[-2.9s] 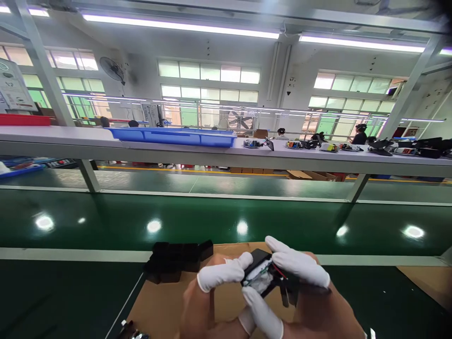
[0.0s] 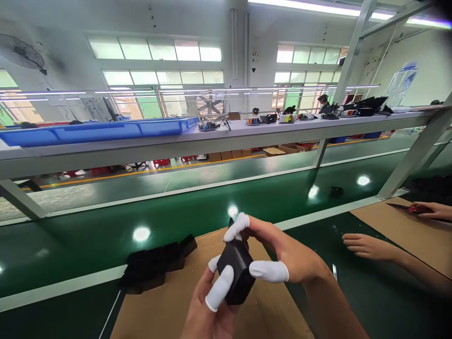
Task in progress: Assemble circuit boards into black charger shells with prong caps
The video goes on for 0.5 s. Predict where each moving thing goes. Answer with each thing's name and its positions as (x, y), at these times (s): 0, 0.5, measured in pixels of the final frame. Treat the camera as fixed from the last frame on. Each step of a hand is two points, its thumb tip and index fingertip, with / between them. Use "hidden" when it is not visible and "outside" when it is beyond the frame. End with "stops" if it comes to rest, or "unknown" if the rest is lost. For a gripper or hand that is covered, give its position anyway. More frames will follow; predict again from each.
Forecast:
black charger shell with circuit board and prong cap: (236, 271) (226, 290)
left hand: (226, 263)/(229, 259) (228, 311)/(231, 305)
right hand: (247, 279)/(231, 247) (282, 245)/(274, 225)

